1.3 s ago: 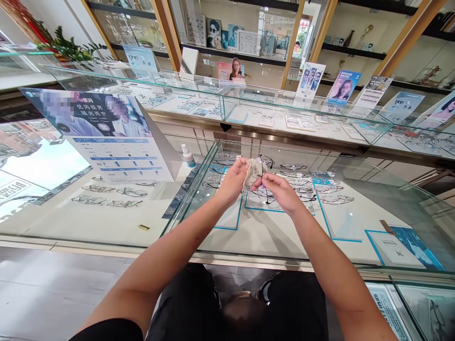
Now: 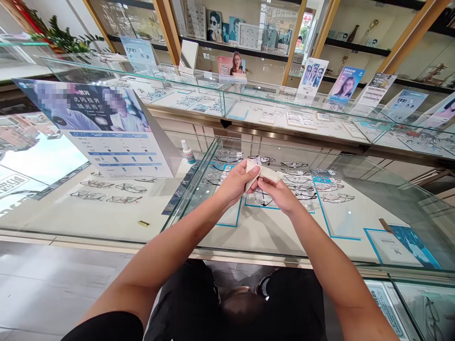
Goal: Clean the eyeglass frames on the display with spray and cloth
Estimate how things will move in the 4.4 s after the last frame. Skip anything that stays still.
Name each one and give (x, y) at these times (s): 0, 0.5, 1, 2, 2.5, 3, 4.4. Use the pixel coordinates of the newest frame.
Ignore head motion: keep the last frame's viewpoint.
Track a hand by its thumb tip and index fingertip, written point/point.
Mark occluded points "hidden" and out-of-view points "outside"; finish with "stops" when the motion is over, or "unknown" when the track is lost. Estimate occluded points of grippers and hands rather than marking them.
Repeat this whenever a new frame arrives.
black thin-framed eyeglasses: (260, 179) (261, 177) (260, 179) (259, 179) (259, 180) (263, 178) (280, 165)
left hand: (261, 167)/(254, 172) (263, 169)/(259, 170) (257, 161)/(257, 175) (260, 166)/(256, 174) (264, 172)/(258, 173) (265, 174)/(262, 170) (259, 164)/(264, 174)
right hand: (257, 181)/(253, 186) (262, 176)/(257, 185) (260, 177)/(256, 188) (258, 180)/(254, 191) (259, 179)/(254, 190) (263, 177)/(258, 187) (283, 163)/(276, 169)

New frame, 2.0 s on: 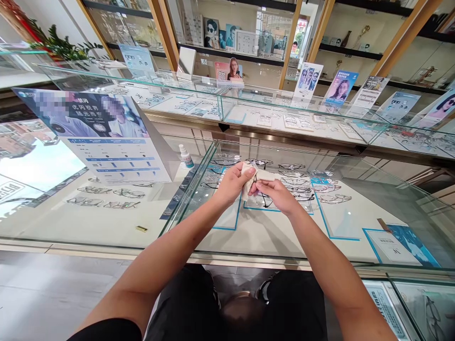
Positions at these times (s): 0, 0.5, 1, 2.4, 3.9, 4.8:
black thin-framed eyeglasses: (257, 182) (257, 182) (260, 180) (277, 168) (265, 171) (269, 169)
beige cleaning cloth: (250, 175) (253, 175) (256, 171) (259, 182) (254, 192) (263, 189)
left hand: (257, 169)/(254, 176) (261, 174)/(255, 176) (262, 177)/(259, 173) (256, 167)/(262, 177) (262, 177)/(260, 192) (267, 181)/(272, 178)
right hand: (255, 182)/(252, 193) (256, 182)/(252, 192) (260, 179)/(256, 190) (279, 165)/(273, 172) (265, 174)/(256, 177) (268, 172)/(264, 173)

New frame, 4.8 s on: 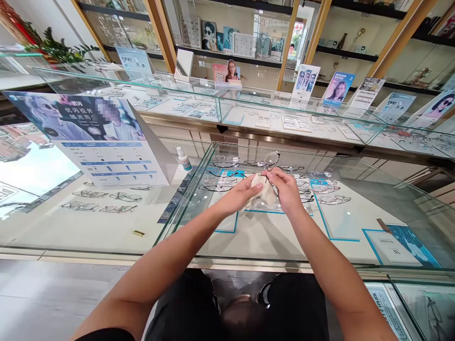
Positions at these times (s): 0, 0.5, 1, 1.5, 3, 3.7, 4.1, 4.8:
black thin-framed eyeglasses: (269, 171) (265, 175) (264, 173) (264, 169) (264, 175) (263, 175) (297, 158) (280, 168)
beige cleaning cloth: (262, 191) (260, 193) (259, 190) (262, 187) (257, 193) (256, 195) (260, 190) (267, 179)
left hand: (267, 184)/(271, 180) (263, 178)/(263, 189) (264, 179)/(261, 188) (265, 186)/(266, 182) (264, 180)/(267, 183) (264, 178)/(264, 187) (256, 172)/(257, 180) (266, 188)/(275, 177)
right hand: (267, 174)/(263, 175) (266, 176)/(264, 179) (263, 176)/(259, 178) (267, 173)/(260, 171) (262, 177)/(258, 181) (261, 176)/(260, 182) (300, 158)/(295, 161) (278, 167)/(275, 173)

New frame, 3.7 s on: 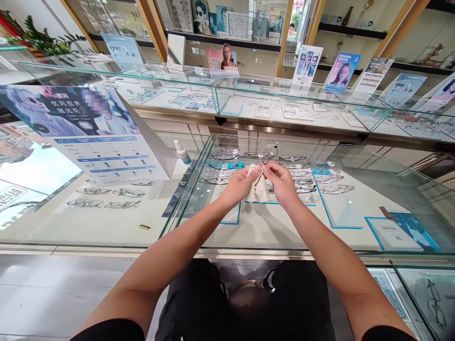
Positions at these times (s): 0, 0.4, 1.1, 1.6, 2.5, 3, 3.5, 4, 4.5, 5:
black thin-framed eyeglasses: (263, 166) (298, 146) (281, 157) (285, 160) (296, 148) (291, 152) (287, 154) (269, 170) (268, 173) (261, 161)
beige cleaning cloth: (257, 187) (260, 181) (267, 169) (276, 174) (271, 226) (269, 226) (258, 231) stops
left hand: (264, 169)/(265, 178) (256, 163)/(258, 171) (267, 179)/(276, 167) (276, 187)/(284, 173) (283, 208)/(284, 200) (256, 216)/(268, 212) (255, 198)/(259, 200) (266, 184)/(256, 150) (266, 186)/(257, 163) (255, 170)/(240, 156)
right hand: (261, 167)/(261, 173) (302, 147)/(297, 150) (279, 157)/(276, 163) (284, 155)/(281, 161) (298, 151)/(297, 157) (294, 155)/(294, 161) (290, 157)/(291, 163) (273, 175)/(277, 182) (277, 175)/(275, 184) (280, 174)/(281, 155)

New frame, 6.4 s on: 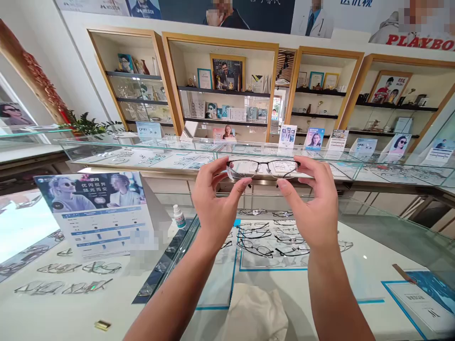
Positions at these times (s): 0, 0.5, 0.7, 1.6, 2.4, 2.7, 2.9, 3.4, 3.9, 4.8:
black thin-framed eyeglasses: (263, 168) (261, 168) (260, 168) (256, 165) (256, 166) (254, 166) (254, 166) (250, 166) (247, 166) (252, 169)
left hand: (247, 179)/(227, 159) (247, 178)/(229, 160) (248, 178)/(230, 160) (240, 173)/(227, 154) (243, 176)/(226, 155) (244, 176)/(225, 154) (244, 175)/(223, 154) (242, 175)/(218, 155) (240, 174)/(215, 152) (245, 176)/(220, 157)
right hand: (283, 181)/(292, 159) (278, 182)/(291, 165) (277, 181)/(288, 166) (286, 180)/(287, 161) (279, 182)/(287, 158) (279, 182)/(285, 159) (278, 183)/(283, 159) (270, 186)/(278, 160) (265, 187)/(275, 160) (280, 174)/(274, 172)

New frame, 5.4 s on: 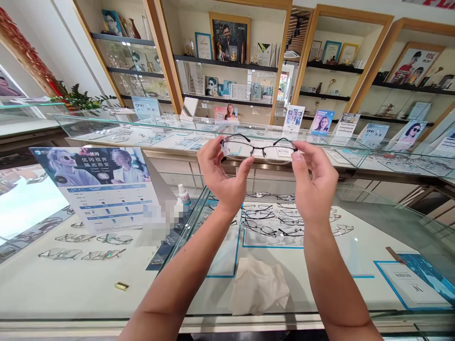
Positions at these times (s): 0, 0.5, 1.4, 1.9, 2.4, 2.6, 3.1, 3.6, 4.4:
black thin-framed eyeglasses: (258, 150) (253, 197) (249, 200) (256, 208) (257, 210) (258, 210) (272, 209) (274, 207) (263, 211)
left hand: (250, 156)/(218, 134) (248, 201)/(230, 188) (247, 207)/(235, 192) (256, 216)/(248, 200) (256, 218)/(252, 201) (257, 219)/(253, 201) (256, 221)/(258, 218) (260, 228)/(258, 231) (263, 214)/(260, 218)
right hand: (296, 154)/(292, 143) (282, 198)/(279, 188) (274, 207)/(266, 201) (267, 216)/(264, 214) (263, 217)/(263, 221) (264, 218)/(263, 221) (273, 207)/(272, 208) (274, 205)/(274, 206) (264, 217)/(259, 213)

